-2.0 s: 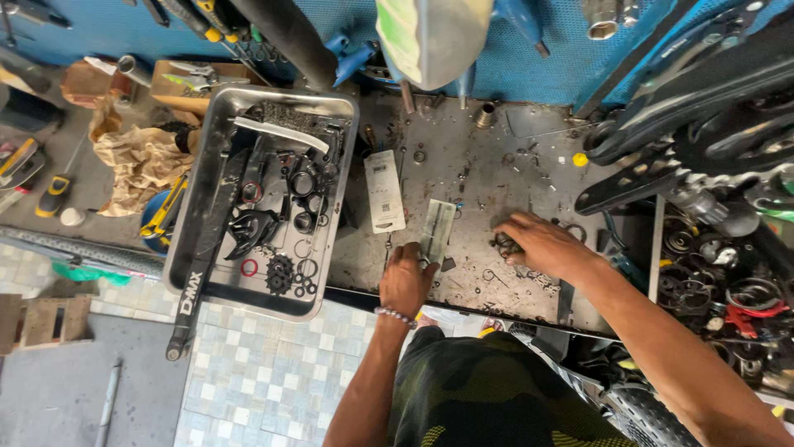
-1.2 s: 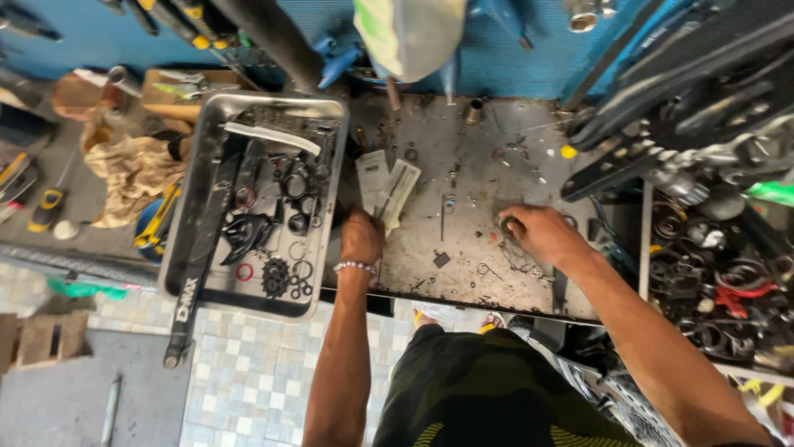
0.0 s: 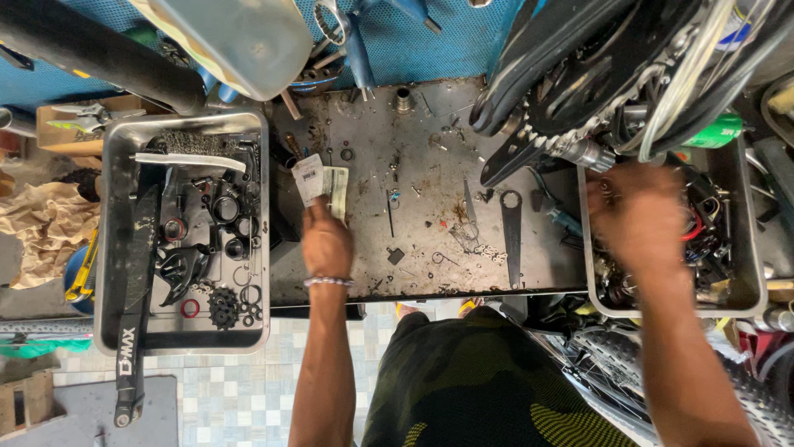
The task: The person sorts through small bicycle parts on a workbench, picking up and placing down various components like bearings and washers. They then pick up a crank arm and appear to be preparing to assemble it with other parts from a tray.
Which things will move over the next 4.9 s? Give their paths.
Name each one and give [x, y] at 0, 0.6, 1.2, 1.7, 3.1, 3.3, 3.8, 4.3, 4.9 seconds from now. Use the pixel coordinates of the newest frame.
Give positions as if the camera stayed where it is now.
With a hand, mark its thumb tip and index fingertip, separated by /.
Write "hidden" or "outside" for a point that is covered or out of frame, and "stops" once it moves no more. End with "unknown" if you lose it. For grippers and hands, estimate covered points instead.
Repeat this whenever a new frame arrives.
white packaging card: [309, 180] [310, 198] stops
flat steel wrench: [512, 236] [512, 236] [498, 219] hidden hidden hidden hidden hidden hidden
flat silvery strip: [469, 202] [469, 202] [469, 202] [469, 202] [473, 195] [532, 204] [723, 232] [677, 249] [677, 249]
left hand: [333, 214]/[318, 199] [434, 232]/[431, 228] [445, 238]/[444, 229] [416, 249]/[412, 241] [464, 231]/[461, 213] [469, 223]/[464, 205] [671, 251]/[670, 234] [496, 232]/[492, 223] [388, 204]/[382, 191]
right hand: [588, 185]/[601, 176] [551, 245]/[560, 235] [507, 247]/[530, 217] [618, 94]/[636, 79] [476, 212]/[484, 203] [511, 208]/[520, 198] [743, 232]/[747, 223] [561, 222]/[560, 204] [414, 205]/[418, 198]

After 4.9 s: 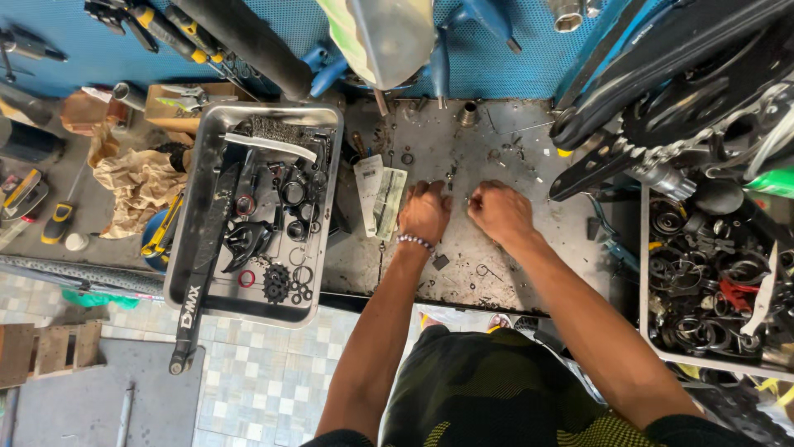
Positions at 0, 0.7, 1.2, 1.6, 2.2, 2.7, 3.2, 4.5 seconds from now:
small black square piece: [440, 262] [440, 262] [448, 256] [445, 255] [436, 237] [428, 232] [404, 240] [394, 260]
left hand: [447, 200]/[443, 185] [431, 211]/[426, 204] [449, 259]/[448, 243] [446, 263]/[441, 250] [439, 241]/[435, 223] [424, 224]/[424, 223] [397, 233]/[398, 232] [389, 252]/[390, 250]
right hand: [473, 205]/[477, 198] [489, 210]/[491, 204] [498, 222]/[496, 219] [496, 219]/[499, 207] [482, 202]/[483, 197] [448, 196]/[446, 185] [438, 201]/[437, 194] [408, 166]/[401, 156]

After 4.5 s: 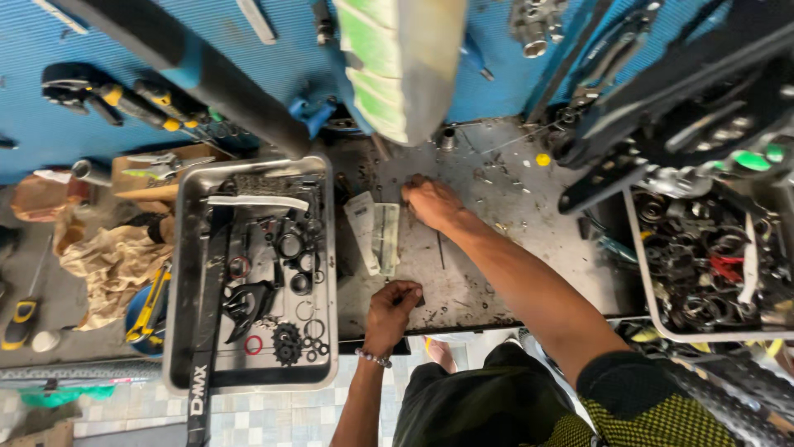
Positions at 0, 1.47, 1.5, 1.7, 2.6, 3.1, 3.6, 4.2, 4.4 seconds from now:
clear plastic blister pack: [387, 237] [387, 237] [387, 237] [391, 233] [433, 213] [441, 216] [523, 245] [762, 250] [721, 250]
white packaging card: [361, 227] [361, 227] [361, 227] [377, 223] [458, 206] [467, 208] [547, 234] [743, 222] [713, 241]
teal-handled pliers: [624, 230] [624, 230] [624, 230] [624, 230] [579, 200] [556, 184] [557, 196] stops
left hand: [419, 293]/[418, 290] [417, 250]/[369, 231] [417, 250]/[366, 233] [412, 244]/[364, 236] [451, 224]/[437, 219] [461, 228]/[449, 220] [532, 257]/[532, 236] [576, 236]/[615, 253] [596, 237]/[635, 253]
right hand: [419, 206]/[410, 198] [513, 282]/[503, 268] [506, 283]/[497, 269] [499, 283]/[491, 269] [591, 216]/[609, 209] [549, 209]/[554, 197] [545, 258]/[537, 248] [773, 252]/[783, 237] [770, 252]/outside

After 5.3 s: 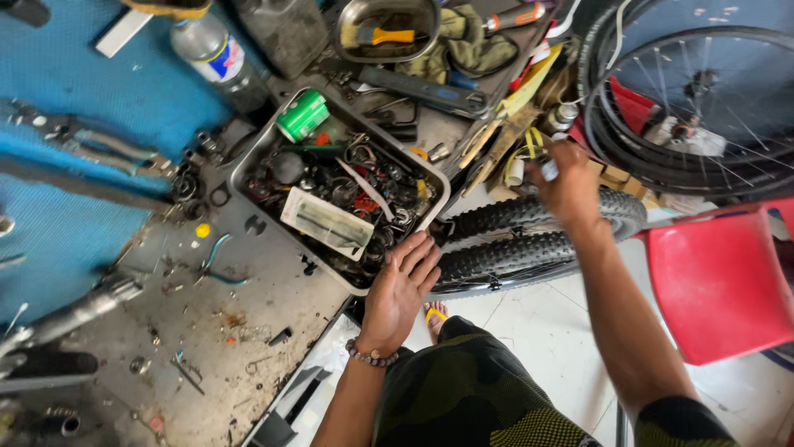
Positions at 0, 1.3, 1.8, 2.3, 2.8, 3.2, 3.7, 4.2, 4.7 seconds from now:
teal-handled pliers: [213, 266] [213, 266] [213, 266] [213, 266] [213, 266] [213, 266] [213, 266] [213, 266] [230, 291]
black wedge-shaped piece: [280, 337] [267, 427] outside stops
left hand: [387, 257]/[420, 236] outside outside outside outside outside outside [192, 421]/[159, 426] [247, 357]/[231, 348]
right hand: [530, 165]/[545, 147] [305, 403]/[289, 385] [237, 428]/[226, 412] [151, 445]/[132, 430] [129, 406]/[94, 404] [175, 442]/outside [206, 383]/[203, 383] [249, 305]/[241, 299] [252, 284]/[244, 260]

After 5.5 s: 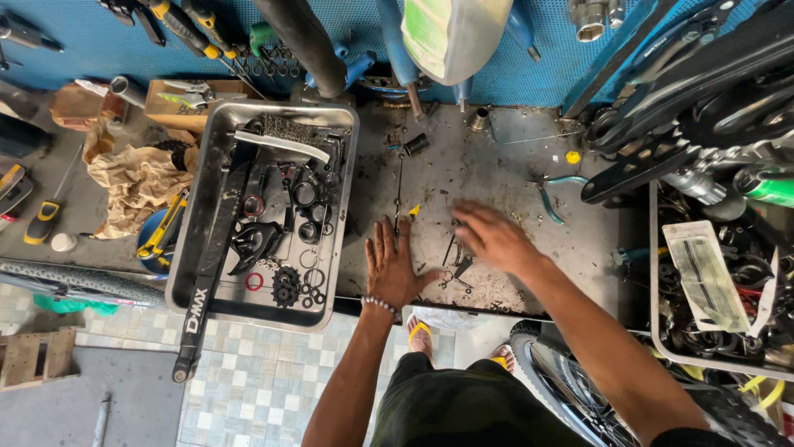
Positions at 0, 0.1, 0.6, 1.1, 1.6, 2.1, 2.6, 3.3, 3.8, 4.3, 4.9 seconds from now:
teal-handled pliers: [551, 189] [551, 189] [551, 189] [551, 189] [551, 189] [496, 225] [492, 236] [569, 227] [582, 223] stops
bunch of small metal parts and washers: hidden hidden hidden hidden [468, 235] [468, 235] [468, 229] [473, 226] [477, 243] [477, 255] [477, 270]
left hand: [444, 274]/[398, 219] [443, 259]/[393, 213] [464, 293]/[441, 250] [442, 307]/[423, 275] [418, 287]/[401, 264] [468, 291]/[453, 257] [473, 254]/[470, 223] [473, 222]/[465, 203] [470, 258]/[482, 240] [496, 311]/[480, 265] [476, 287]/[462, 241]
right hand: [458, 226]/[455, 204] [468, 212]/[466, 190] [430, 210]/[431, 180] [382, 215]/[382, 197] [489, 251]/[483, 234] [523, 244]/[522, 220] [473, 263]/[509, 226] [561, 240]/[564, 216] [520, 301]/[495, 274] [548, 313]/[540, 304] [520, 285]/[524, 265]

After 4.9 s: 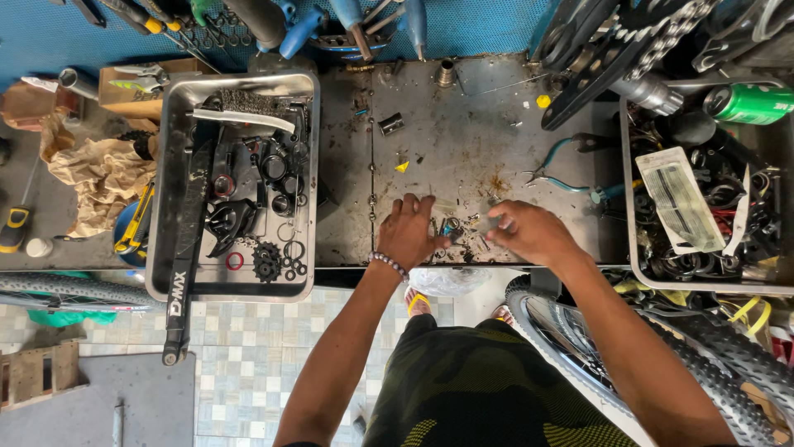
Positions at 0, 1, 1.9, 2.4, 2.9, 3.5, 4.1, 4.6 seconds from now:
clear plastic blister pack: [681, 201] [681, 201] [681, 201] [681, 201] [681, 201] [681, 201] [702, 197] outside
white packaging card: [669, 196] [669, 196] [669, 196] [669, 196] [669, 196] [669, 196] [691, 192] outside
bunch of small metal parts and washers: [449, 230] [454, 226] [445, 227] [438, 225] [504, 210] [768, 216] hidden hidden
left hand: [447, 245]/[429, 201] [438, 229]/[437, 202] [439, 241]/[436, 208] [442, 235]/[440, 215] [497, 219]/[500, 209] [768, 221]/[763, 204] [697, 132]/[689, 125] [689, 146]/[686, 140]
right hand: [490, 238]/[494, 219] [468, 236]/[467, 199] [448, 236]/[454, 218] [444, 231]/[445, 213] [503, 227]/[510, 207] [776, 236]/outside [670, 233]/[710, 223] outside

